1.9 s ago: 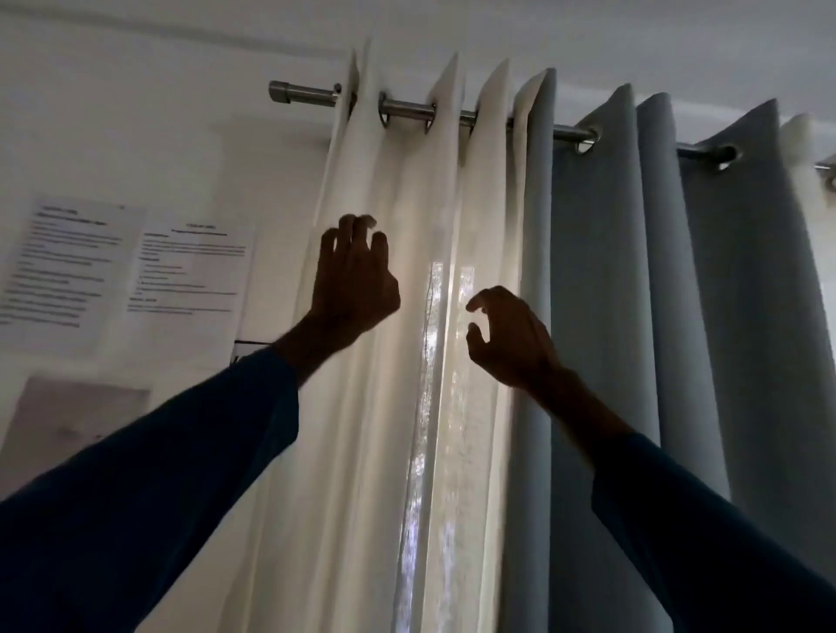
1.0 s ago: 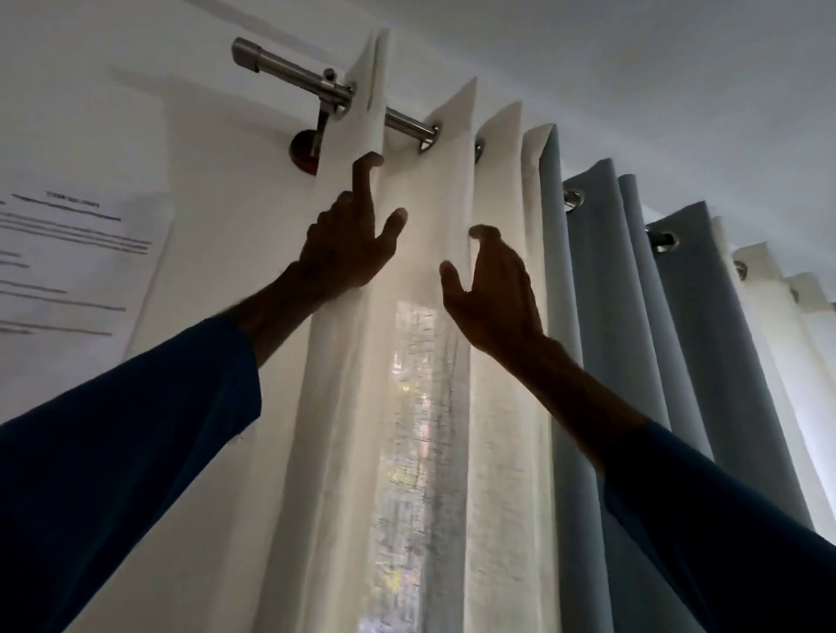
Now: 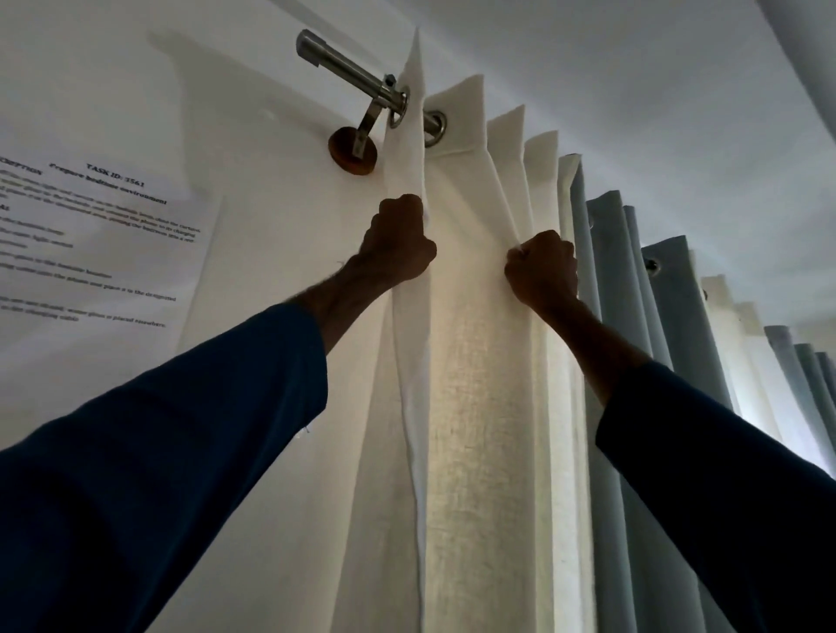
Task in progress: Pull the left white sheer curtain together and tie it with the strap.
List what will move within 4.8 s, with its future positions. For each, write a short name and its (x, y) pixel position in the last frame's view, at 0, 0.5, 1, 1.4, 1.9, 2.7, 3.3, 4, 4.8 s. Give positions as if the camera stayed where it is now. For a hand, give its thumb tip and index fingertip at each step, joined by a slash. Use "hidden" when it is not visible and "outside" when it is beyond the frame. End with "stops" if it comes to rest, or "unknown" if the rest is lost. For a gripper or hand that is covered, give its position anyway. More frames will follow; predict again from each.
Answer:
white sheer curtain: (470, 352) (451, 403) (448, 477) (453, 453) (456, 462) (443, 472) (445, 456) (446, 441) (453, 469)
left hand: (420, 240)/(412, 219) (403, 311)/(402, 289) (410, 355)/(404, 309) (418, 386)/(415, 341) (410, 413)/(413, 392) (396, 418)/(379, 418) (391, 417)/(370, 399) (404, 447)/(395, 380) (427, 451)/(409, 475)
right hand: (517, 252)/(519, 264) (422, 313)/(446, 298) (441, 391)/(436, 328) (429, 417)/(424, 353) (421, 447)/(417, 387) (402, 473)/(414, 478) (442, 420)/(448, 455) (415, 465)/(415, 482) (424, 550)/(421, 522)

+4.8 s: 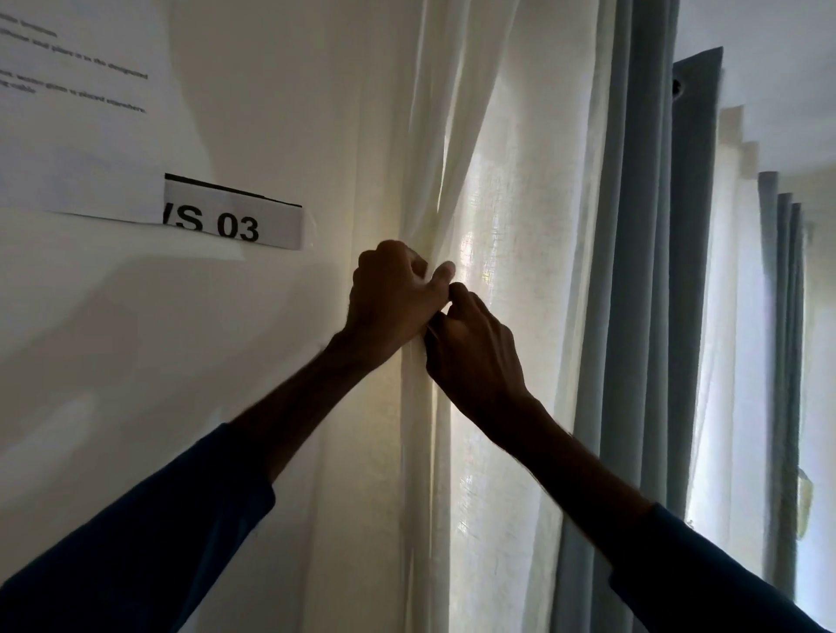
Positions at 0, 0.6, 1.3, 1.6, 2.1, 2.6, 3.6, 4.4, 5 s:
white sheer curtain: (464, 281) (468, 314) (448, 307) (438, 334) (451, 298) (460, 298) (451, 249) (444, 259) (462, 308)
left hand: (447, 254)/(428, 278) (412, 274)/(396, 285) (421, 273)/(404, 274) (419, 268)/(401, 268) (438, 292)/(431, 287) (450, 311)/(448, 297) (429, 302)/(420, 317) (436, 300)/(422, 307) (471, 331)/(458, 306)
right hand: (441, 340)/(438, 319) (535, 250)/(587, 228) (476, 248)/(483, 276) (432, 254)/(451, 259) (451, 320)/(444, 330) (463, 335)/(461, 343) (536, 208)/(573, 191) (485, 212)/(490, 240) (488, 322)/(492, 354)

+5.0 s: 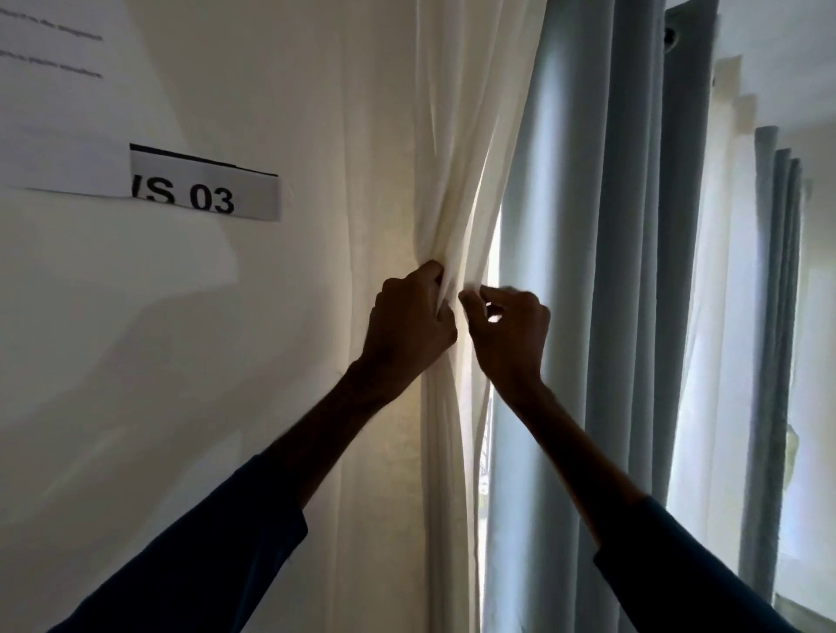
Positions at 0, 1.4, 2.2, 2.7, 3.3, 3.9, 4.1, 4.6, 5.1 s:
white sheer curtain: (444, 274) (442, 333) (445, 433) (466, 555) (463, 581) (463, 594) (468, 597) (468, 607) (463, 609)
left hand: (454, 296)/(441, 272) (449, 340)/(431, 359) (440, 375)/(429, 370) (454, 594)/(442, 555) outside/(434, 603) outside outside outside outside
right hand: (471, 288)/(476, 319) (475, 367)/(479, 347) (446, 401)/(444, 403) (455, 622)/(452, 623) outside outside outside outside outside

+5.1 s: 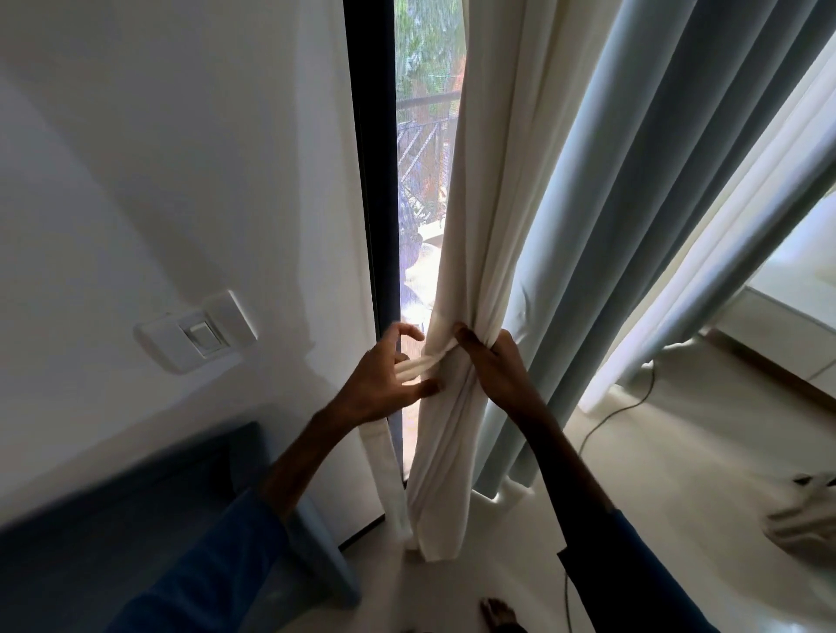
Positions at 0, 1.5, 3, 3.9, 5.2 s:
white sheer curtain: (479, 268) (476, 277) (449, 282) (461, 290) (437, 276)
white fabric tie strap: (408, 371) hidden (451, 410) (447, 377) (478, 365)
left hand: (442, 379)/(425, 345) (458, 399)/(455, 369) (435, 343)/(424, 352) (427, 369)/(420, 382) (441, 342)/(450, 324)
right hand: (458, 322)/(452, 337) (451, 344)/(448, 345) (430, 418)/(425, 392) (440, 381)/(435, 381) (516, 362)/(497, 358)

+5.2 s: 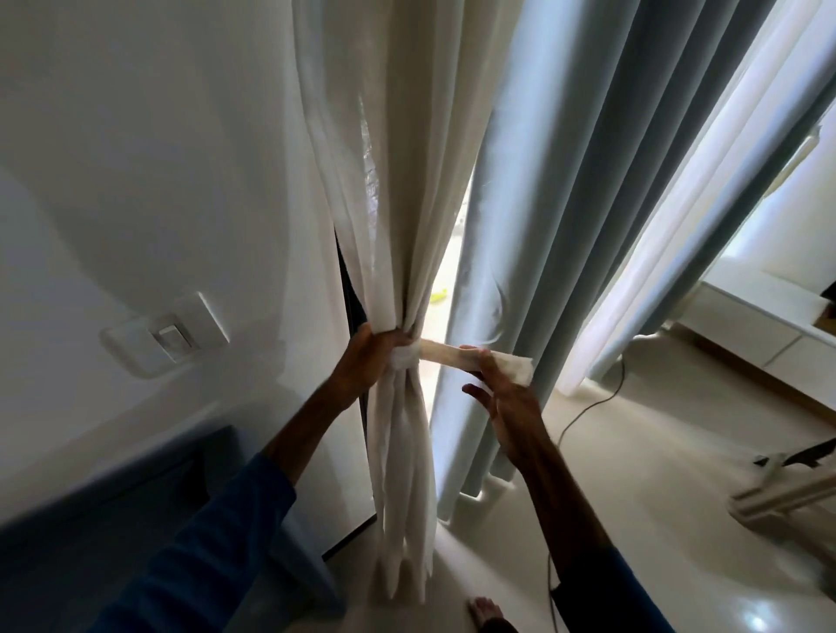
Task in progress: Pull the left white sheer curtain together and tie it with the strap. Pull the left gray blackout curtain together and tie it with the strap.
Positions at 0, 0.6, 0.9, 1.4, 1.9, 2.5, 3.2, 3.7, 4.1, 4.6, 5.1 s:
white sheer curtain: (398, 268) (401, 265) (398, 255) (411, 258) (413, 255) hidden hidden hidden hidden hidden hidden
white fabric tie strap: (444, 355) (404, 363) (390, 358) (401, 365) (414, 354) (420, 313) hidden hidden hidden hidden hidden
gray blackout curtain: (562, 235) (562, 235) (562, 235) (562, 235) (562, 235) (562, 235) (562, 235) outside outside outside outside
left hand: (411, 337)/(417, 318) (403, 334)/(404, 349) (400, 338)/(401, 357) (400, 349)/(411, 360) (414, 334)/(389, 355) (520, 195)/(521, 196) outside unknown
right hand: (483, 353)/(465, 350) (401, 352)/(398, 351) (402, 346)/(386, 343) (416, 383)/(414, 363) (430, 358)/(415, 336) (560, 209)/(552, 187) outside outside outside unknown

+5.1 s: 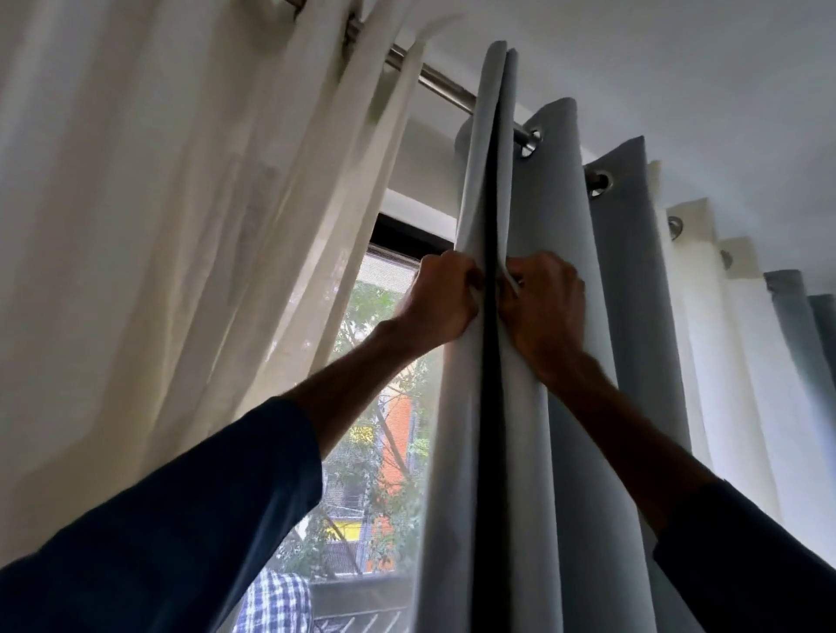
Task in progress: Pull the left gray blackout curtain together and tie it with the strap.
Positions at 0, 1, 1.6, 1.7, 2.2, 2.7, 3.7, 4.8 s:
gray blackout curtain: (549, 359) (527, 360) (529, 361) (529, 364) (553, 387) (548, 392) (537, 385) (473, 396)
left hand: (464, 292)/(478, 287) (442, 270)/(437, 259) (471, 262)/(451, 271) (474, 274)/(458, 273) (501, 386)/(494, 394) (500, 422)/(505, 400) (494, 393)/(491, 398) (480, 384)/(472, 389)
right hand: (510, 280)/(512, 296) (547, 285)/(569, 297) (490, 257)/(493, 274) (509, 275)/(511, 294) (521, 407)/(500, 380) (513, 459)/(534, 482) (636, 372)/(675, 353) (521, 328)/(522, 344)

